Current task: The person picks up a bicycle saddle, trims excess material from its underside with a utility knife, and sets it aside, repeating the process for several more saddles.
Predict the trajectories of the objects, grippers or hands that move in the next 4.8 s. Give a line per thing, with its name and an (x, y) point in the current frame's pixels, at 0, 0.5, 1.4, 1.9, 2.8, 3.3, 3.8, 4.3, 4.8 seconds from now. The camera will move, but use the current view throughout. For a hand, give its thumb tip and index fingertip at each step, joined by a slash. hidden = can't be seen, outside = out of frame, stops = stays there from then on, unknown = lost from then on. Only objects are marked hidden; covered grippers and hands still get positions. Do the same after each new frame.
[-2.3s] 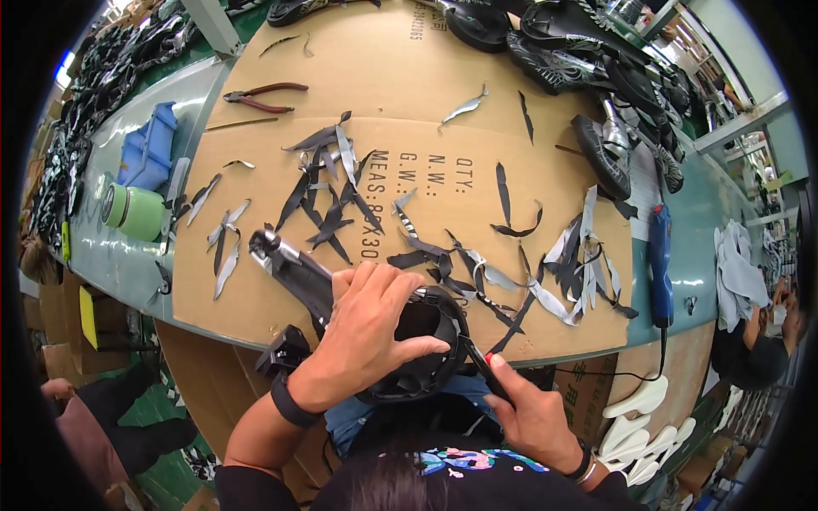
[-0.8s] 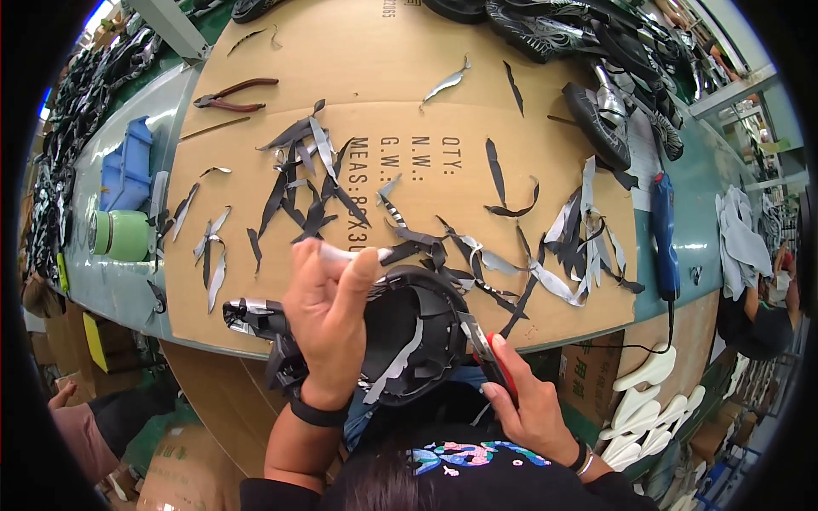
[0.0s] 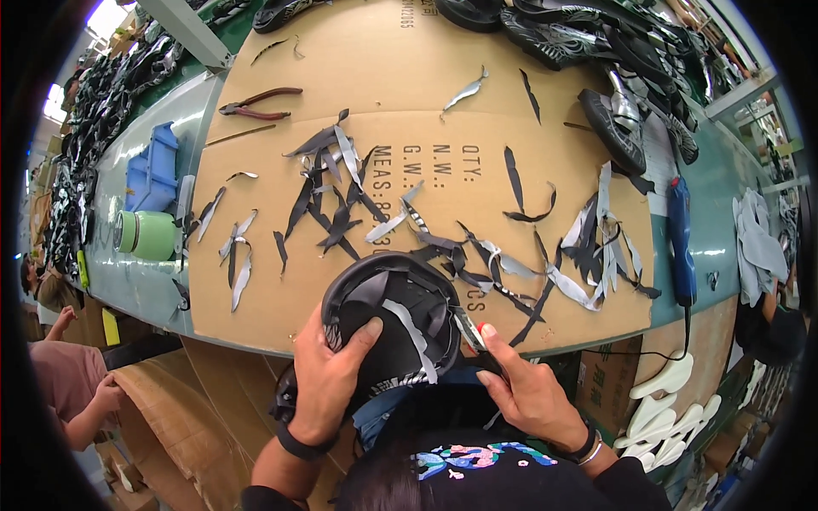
red utility knife: (479, 345) (536, 348) (477, 200) (429, 179) (567, 251) (553, 299) (524, 278) (511, 271) (505, 268)
black bicycle saddle with white pattern: (386, 335) (414, 367) (410, 303) (401, 290) (356, 96) hidden hidden hidden hidden
black bicycle saddle with white pattern: (469, 11) (469, 11) (469, 11) (469, 11) (469, 11) outside (382, 251) (383, 302) (380, 290)
left hand: (379, 322)/(366, 293) (411, 385)/(377, 374) (399, 317)/(380, 275) (387, 314)/(363, 288) (314, 40)/(342, 48) outside/(440, 12) (361, 279)/(331, 246) (452, 308)/(411, 228) (451, 310)/(421, 241)
right hand: (482, 382)/(489, 324) (503, 382)/(537, 328) (460, 264)/(485, 196) (430, 226)/(434, 176) (548, 280)/(562, 245) (524, 310)/(545, 283) (509, 302)/(522, 265) (518, 306)/(495, 265) (528, 290)/(484, 262)

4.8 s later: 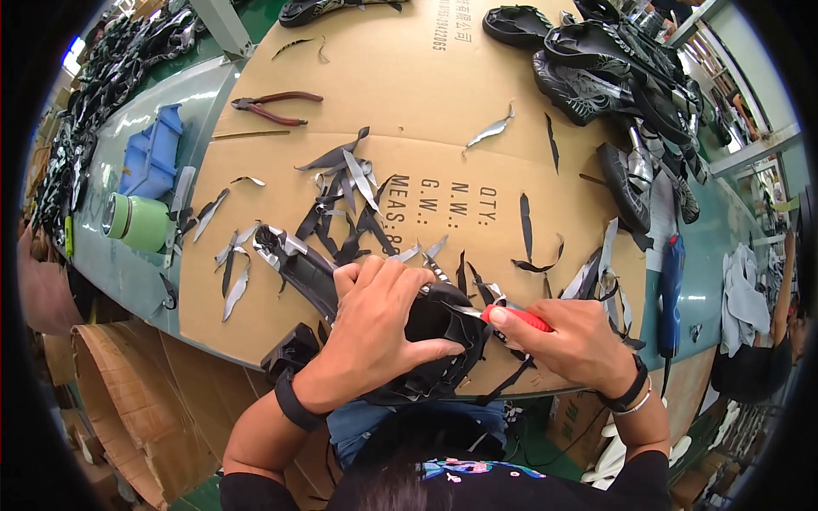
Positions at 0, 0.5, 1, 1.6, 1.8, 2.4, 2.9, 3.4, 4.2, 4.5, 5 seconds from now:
red utility knife: (509, 318) (500, 360) (475, 309) (521, 358) (491, 356) (497, 399) (462, 395) (484, 433) (599, 325) (573, 337) (557, 356)
black bicycle saddle with white pattern: (383, 326) (383, 329) (364, 359) (394, 355) (393, 357) (391, 350) (376, 382) (400, 428) (390, 79) outside hidden
left hand: (450, 351)/(430, 282) (454, 349)/(433, 280) (442, 363)/(424, 303) (449, 339)/(446, 330) (452, 340)/(447, 330) (387, 323)/(370, 275) (369, 370)/(361, 340) (396, 431)/(366, 420) (355, 18)/(369, 25) outside (479, 9)/(470, 14)
right hand: (526, 340)/(491, 312) (502, 402)/(503, 354) (465, 330)/(485, 279) (507, 376)/(522, 324) (494, 390)/(494, 340) (488, 415)/(496, 371) (461, 425)/(472, 373) (474, 456)/(498, 413) (578, 350)/(596, 314) (542, 350)/(560, 332) (527, 359)/(547, 343)

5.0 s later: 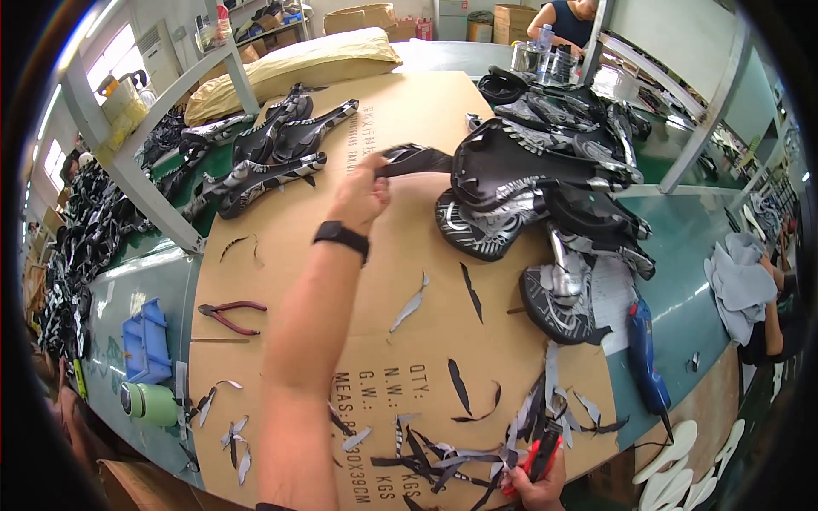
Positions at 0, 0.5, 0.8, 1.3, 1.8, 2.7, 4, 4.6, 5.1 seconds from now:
red utility knife: (541, 456) (498, 467) (571, 464) (514, 499) (491, 496) (440, 487) (453, 486) (461, 510) outside
black bicycle saddle with white pattern: (417, 160) (313, 440) (389, 483) (381, 487) (379, 492) (357, 505) (367, 498) (360, 477) (363, 508)
left hand: (381, 160)/(376, 167) (334, 492)/(344, 496) outside (434, 510)/(419, 466) outside/(414, 474) outside/(402, 491) (412, 481)/(398, 480) (361, 475)/(338, 441) (356, 509)/(343, 484)
right hand: (511, 466)/(527, 449) (482, 484)/(498, 463) (549, 486)/(562, 463) outside/(514, 484) (496, 506)/(466, 496) (435, 502)/(437, 477) (469, 507)/(451, 476) outside/(456, 496) outside/(443, 497)

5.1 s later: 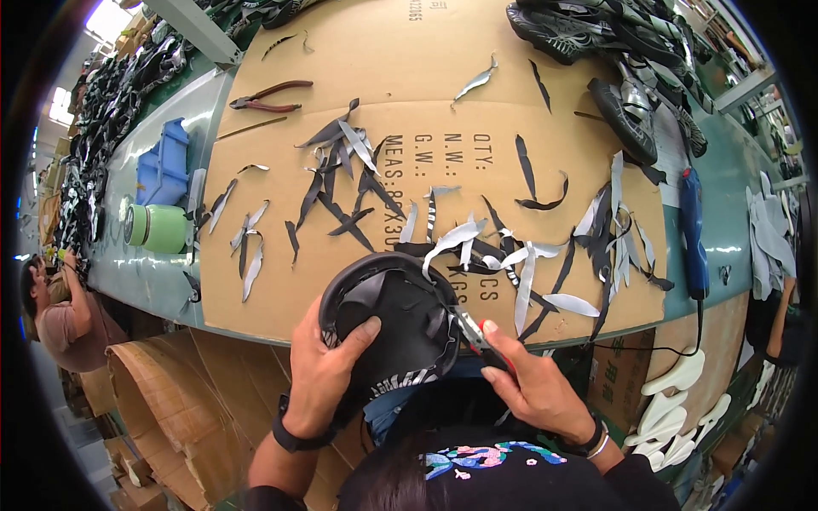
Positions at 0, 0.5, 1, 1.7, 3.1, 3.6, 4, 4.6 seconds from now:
red utility knife: (484, 346) (495, 404) (517, 323) (553, 294) (548, 311) (532, 312) (573, 293) (566, 300)
black bicycle saddle with white pattern: (386, 332) (421, 376) (365, 333) (407, 265) (392, 275) (398, 230) outside outside
black bicycle saddle with white pattern: (557, 34) (557, 34) (557, 34) (557, 34) (557, 34) (557, 34) (557, 34) outside
left hand: (381, 327)/(367, 293) (424, 392)/(385, 379) (357, 349)/(318, 323) (423, 336)/(397, 281) (507, 348)/(492, 338) (404, 306)/(397, 284) outside outside
right hand: (484, 377)/(488, 318) (492, 425)/(502, 376) (507, 370)/(512, 309) (552, 331)/(556, 262) (518, 348)/(555, 285) (498, 338)/(512, 301) (543, 303)/(560, 288) (535, 308)/(557, 292)

